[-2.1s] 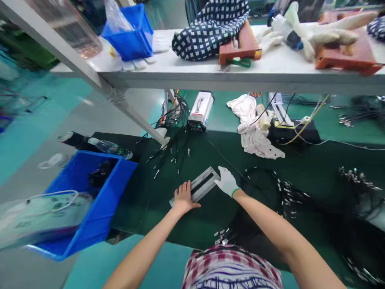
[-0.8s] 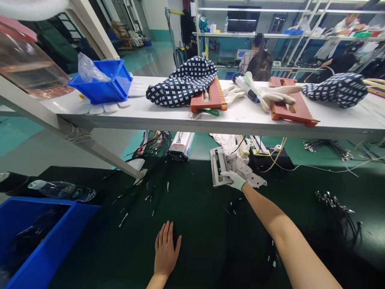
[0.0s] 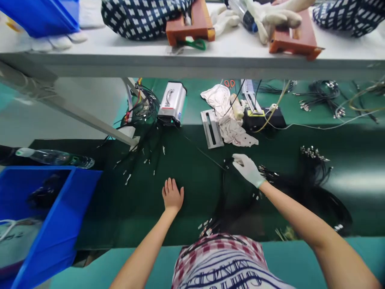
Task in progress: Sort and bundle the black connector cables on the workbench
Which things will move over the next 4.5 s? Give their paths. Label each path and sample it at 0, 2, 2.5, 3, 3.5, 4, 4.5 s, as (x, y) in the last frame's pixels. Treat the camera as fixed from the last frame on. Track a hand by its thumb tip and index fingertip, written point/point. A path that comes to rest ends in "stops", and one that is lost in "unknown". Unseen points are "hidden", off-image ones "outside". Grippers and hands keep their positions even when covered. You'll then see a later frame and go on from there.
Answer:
medium bundle of black connector cables: (227, 205) outside (292, 217) (279, 208) (307, 227) (356, 231) (347, 226)
large looped bundle of black cables: (310, 189) (335, 190) (332, 188) stops
left hand: (182, 188)/(175, 181) outside (277, 165)/(276, 167) (264, 204)/(256, 191) (272, 210)/(258, 202) (339, 241)/(326, 233) (332, 238)/(319, 234)
right hand: (234, 164)/(233, 156) (327, 177)/(331, 165) (297, 216)/(284, 203) (279, 212)/(278, 197) (298, 199)/(294, 200) (340, 230)/(313, 217) (332, 234)/(315, 226)

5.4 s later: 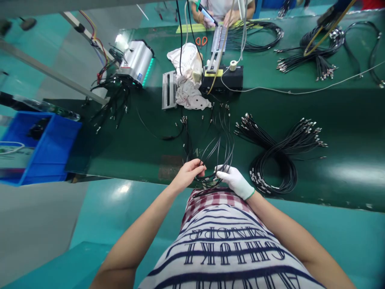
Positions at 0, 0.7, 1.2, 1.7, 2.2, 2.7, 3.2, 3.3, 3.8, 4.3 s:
medium bundle of black connector cables: (208, 161) (209, 161) (210, 161) (210, 159) (156, 113) (198, 183) (200, 167) (198, 167) (212, 168) (218, 171)
left hand: (206, 166)/(204, 169) (212, 176)/(210, 173) (214, 177)/(205, 178) (213, 177)/(207, 174) (161, 130)/(155, 139) (196, 202)/(195, 203) (182, 140)/(186, 124) (171, 117)/(191, 109) (201, 117)/(213, 124) (212, 119)/(226, 120)
right hand: (217, 174)/(215, 169) (216, 173)/(215, 171) (216, 174)/(214, 169) (218, 170)/(216, 169) (231, 165)/(230, 174) (209, 134)/(204, 140) (203, 150)/(199, 149) (208, 156)/(201, 154) (219, 154)/(207, 162) (225, 150)/(211, 157)

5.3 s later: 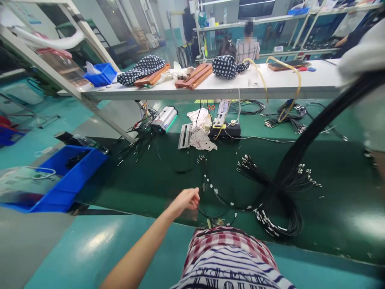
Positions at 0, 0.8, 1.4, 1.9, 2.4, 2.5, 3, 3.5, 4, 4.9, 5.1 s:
medium bundle of black connector cables: hidden (271, 239) (244, 190) (244, 189) (248, 185) (247, 182) (242, 170) (230, 173) (226, 199) (242, 202) (245, 197)
left hand: (203, 187)/(202, 198) (233, 157)/(232, 166) (235, 184)/(234, 187) (224, 177)/(224, 180) (212, 158)/(207, 170) (222, 160)/(216, 167) (259, 174)/(245, 169) (238, 157)/(233, 162) (232, 152)/(235, 152) (233, 185)/(234, 182) (239, 180)/(239, 180)

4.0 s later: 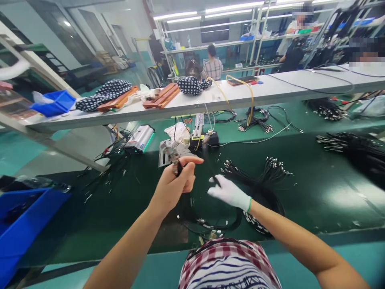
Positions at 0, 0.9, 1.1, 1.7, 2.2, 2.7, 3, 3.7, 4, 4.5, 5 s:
medium bundle of black connector cables: (208, 209) (227, 208) (229, 202) (263, 196) (262, 196) (262, 190) stops
small bunch of thin black cables: hidden hidden hidden (211, 231) (211, 231) (211, 231) (210, 237) (203, 214) (200, 209) (197, 193) (202, 185)
left hand: (198, 163)/(203, 162) (215, 193)/(216, 189) (220, 186)/(220, 186) (261, 193)/(257, 180) (261, 193)/(255, 179) (212, 249)/(214, 237) (216, 248)/(220, 248) (190, 198)/(191, 200) (183, 186)/(189, 185) (190, 182)/(197, 185) (204, 192)/(203, 197)
right hand: (209, 193)/(211, 185) (230, 202)/(226, 199) (245, 211)/(242, 217) (277, 215)/(285, 209) (276, 215)/(281, 209) (241, 213)/(241, 205) (213, 198)/(215, 197) (206, 200)/(204, 203) (206, 202)/(203, 203) (202, 203)/(197, 201) (192, 180)/(188, 179)

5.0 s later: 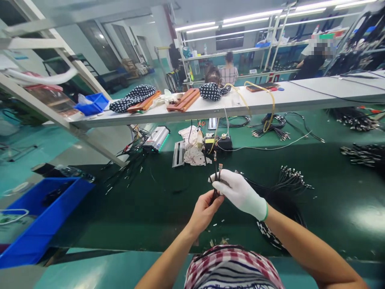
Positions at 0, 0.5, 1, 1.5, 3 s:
small bunch of thin black cables: (216, 189) (214, 192) (214, 196) (213, 201) (211, 181)
left hand: (225, 196)/(222, 201) (216, 199)/(217, 201) (214, 201)/(213, 200) (210, 202)/(213, 211) (220, 182)/(226, 179)
right hand: (214, 183)/(210, 182) (212, 191)/(211, 182) (212, 195)/(214, 198) (224, 186)/(224, 191) (221, 189)/(224, 200)

